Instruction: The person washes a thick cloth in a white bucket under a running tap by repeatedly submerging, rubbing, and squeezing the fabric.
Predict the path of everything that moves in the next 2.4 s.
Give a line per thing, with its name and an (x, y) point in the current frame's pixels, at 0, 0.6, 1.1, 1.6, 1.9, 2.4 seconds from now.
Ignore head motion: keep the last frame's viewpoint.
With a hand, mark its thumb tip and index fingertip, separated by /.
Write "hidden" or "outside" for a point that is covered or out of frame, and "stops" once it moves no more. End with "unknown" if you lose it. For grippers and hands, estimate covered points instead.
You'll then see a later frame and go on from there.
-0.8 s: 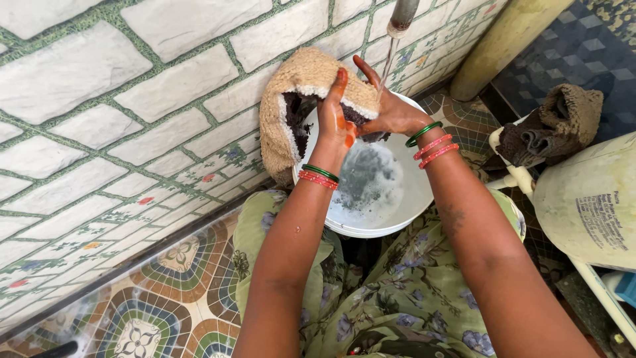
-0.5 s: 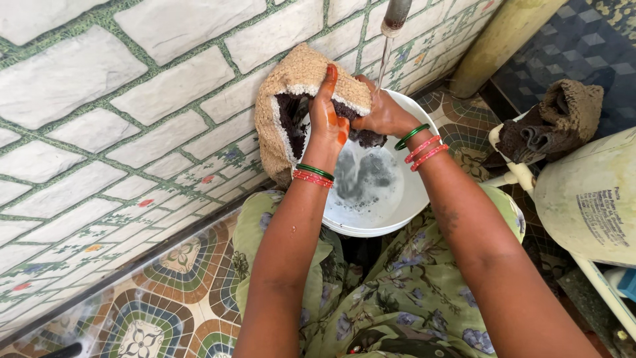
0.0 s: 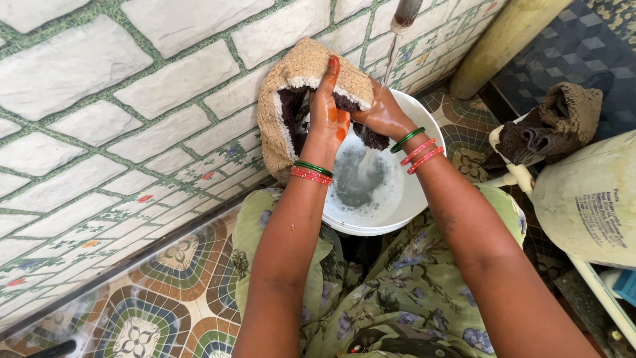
thick beige and dark brown cloth mat: (303, 87) (302, 86) (311, 81) (381, 74) (368, 80) (372, 61)
left hand: (334, 62)/(340, 60) (313, 58)/(322, 49) (352, 68)/(347, 63) (352, 132)/(317, 135) (309, 153)/(292, 122) (329, 83)/(325, 58)
right hand: (346, 115)/(349, 78) (351, 125)/(344, 92) (338, 118)/(340, 100) (421, 60)/(411, 45) (420, 57)/(412, 50) (439, 36)/(424, 38)

